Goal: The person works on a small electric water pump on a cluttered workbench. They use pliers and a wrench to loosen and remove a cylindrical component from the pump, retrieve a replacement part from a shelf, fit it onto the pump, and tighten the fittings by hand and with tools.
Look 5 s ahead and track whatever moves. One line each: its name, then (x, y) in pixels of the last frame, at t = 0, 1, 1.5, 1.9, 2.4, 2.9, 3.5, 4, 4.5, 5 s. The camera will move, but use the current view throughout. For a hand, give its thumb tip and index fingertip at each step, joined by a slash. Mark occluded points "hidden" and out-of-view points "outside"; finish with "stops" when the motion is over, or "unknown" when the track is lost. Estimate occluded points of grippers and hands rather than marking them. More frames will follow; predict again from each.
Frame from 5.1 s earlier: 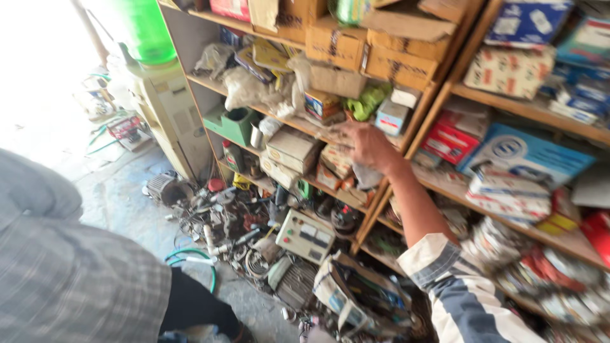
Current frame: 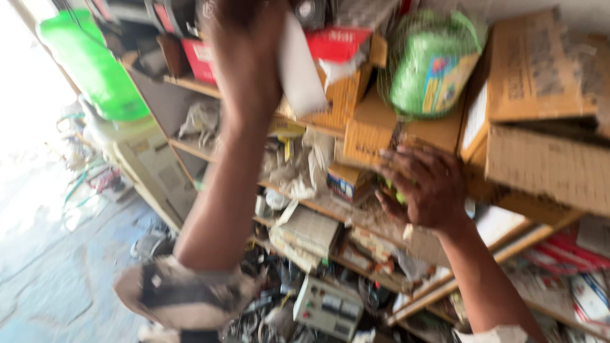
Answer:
right hand: (379, 192)/(381, 166) outside outside outside outside outside unknown

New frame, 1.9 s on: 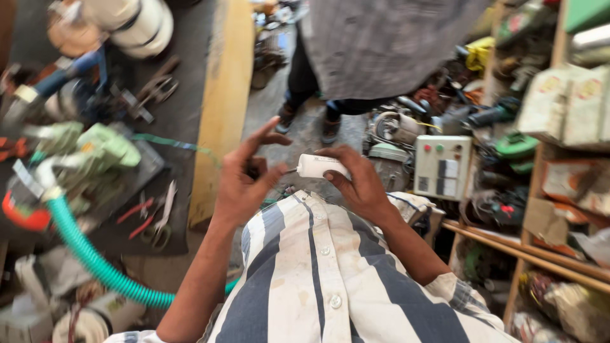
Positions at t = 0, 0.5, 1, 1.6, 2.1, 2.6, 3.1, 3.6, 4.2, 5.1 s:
white cylindrical capacitor with black lead: (322, 167) (269, 198) (245, 161) (143, 208) (136, 167) (114, 171) (77, 234) (49, 225) (59, 218) (66, 213)
left hand: (285, 170)/(276, 121) (267, 220)/(220, 180) (223, 252)/(219, 231) (128, 312)/(115, 297) (105, 250)/(85, 240) (68, 213)/(65, 205) (74, 233)/(88, 219) (53, 227)/(55, 213) (61, 227)/(63, 215) (65, 219)/(55, 222)
right hand: (324, 175)/(322, 155) (281, 206)/(268, 177) (260, 130)/(244, 140) (142, 216)/(137, 199) (127, 158)/(124, 151) (105, 169)/(106, 161) (73, 248)/(81, 232) (69, 239)/(71, 228) (76, 215)/(81, 204) (73, 210)/(72, 192)

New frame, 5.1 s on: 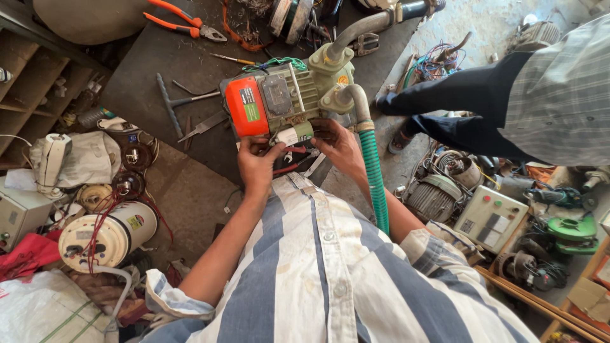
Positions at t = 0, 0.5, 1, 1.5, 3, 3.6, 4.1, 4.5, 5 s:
white cylindrical capacitor with black lead: (293, 135) (308, 130) (305, 130) (298, 133) stops
large scissors with green handles: (315, 165) (315, 165) (315, 165) (315, 165) (315, 165) (315, 165) (315, 165) (305, 175) (276, 148)
left hand: (284, 140)/(264, 136) (280, 145)/(266, 134) (267, 159)/(271, 147) (257, 158)/(274, 144) (261, 178)/(270, 180) (298, 139)/(314, 106) (286, 131)/(298, 87) (281, 128)/(301, 87) (278, 126)/(298, 82)
right hand: (310, 137)/(311, 117) (318, 128)/(318, 110) (323, 134)/(324, 121) (366, 135)/(365, 122) (269, 159)/(277, 146) (306, 136)/(311, 127) (291, 183)/(304, 157) (293, 176)/(312, 163) (254, 159)/(288, 148)

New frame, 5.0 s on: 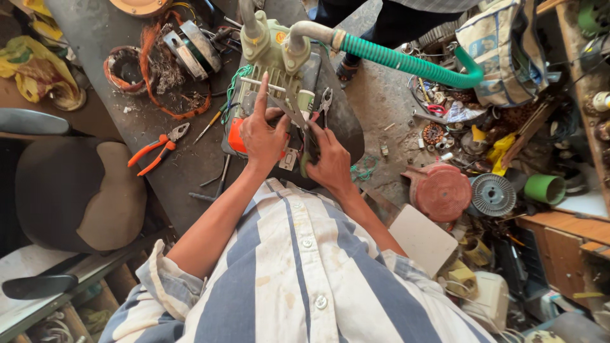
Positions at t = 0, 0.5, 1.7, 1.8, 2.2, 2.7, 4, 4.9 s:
large scissors with green handles: (304, 131) (302, 129) (297, 130) (297, 130) (295, 131) (298, 133) (305, 146) (314, 130)
left hand: (288, 118)/(263, 75) (282, 119)/(249, 75) (279, 122)/(240, 80) (279, 121)/(240, 80) (280, 120)/(238, 79) (284, 127)/(240, 85) (287, 134)/(265, 98) (286, 134)/(267, 98)
right hand: (303, 155)/(312, 120) (306, 156)/(306, 118) (306, 159)/(308, 123) (307, 159)/(307, 122) (301, 156)/(305, 122) (312, 162)/(309, 127) (312, 176)/(317, 143) (297, 147)/(316, 120)

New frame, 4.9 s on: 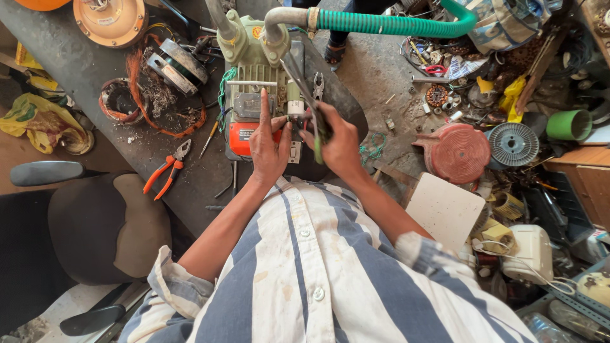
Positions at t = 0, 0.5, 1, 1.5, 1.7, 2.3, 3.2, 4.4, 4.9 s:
large scissors with green handles: (311, 107) (305, 95) (298, 94) (286, 105) (283, 103) (279, 114) (307, 122) (342, 119) (341, 119)
left hand: (286, 124)/(259, 91) (287, 127)/(262, 92) (284, 129)/(261, 93) (286, 128)/(260, 95) (287, 130)/(262, 97) (291, 133)/(265, 93) (303, 132)/(312, 136) (314, 111)/(316, 96) (313, 114)/(317, 103)
right hand: (300, 134)/(313, 102) (294, 123)/(299, 90) (291, 123)/(295, 87) (293, 126)/(292, 97) (297, 125)/(289, 93) (303, 131)/(281, 101) (304, 141)/(306, 110) (353, 139)/(345, 114) (357, 141)/(345, 116)

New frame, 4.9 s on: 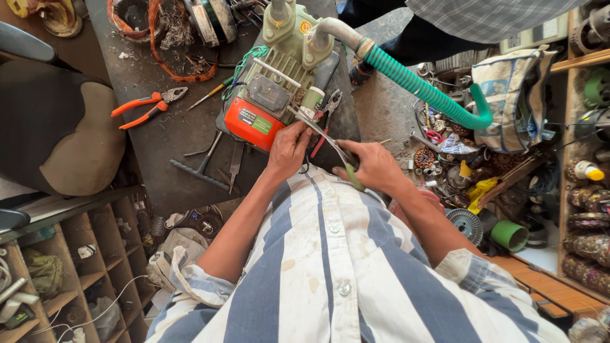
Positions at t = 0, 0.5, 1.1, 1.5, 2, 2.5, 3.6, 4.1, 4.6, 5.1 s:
large scissors with green handles: (334, 145) (338, 143) (335, 125) (318, 111) (331, 144) (318, 156) (334, 159) (308, 127) (328, 104) (333, 111)
left hand: (311, 128)/(319, 120) (309, 134)/(317, 121) (311, 134)/(312, 143) (305, 140)/(315, 145) (305, 139)/(310, 138) (300, 140)/(308, 137) (302, 141)/(305, 144) (295, 131)/(305, 137) (304, 132)/(314, 97) (307, 121)/(315, 91)
right hand: (337, 172)/(338, 145) (348, 166)/(346, 139) (331, 151)/(339, 124) (313, 139)/(319, 107) (335, 174)/(345, 143) (317, 186)/(330, 159) (312, 176)/(335, 156) (298, 135)/(319, 116) (309, 124)/(332, 102) (306, 119)/(331, 91)

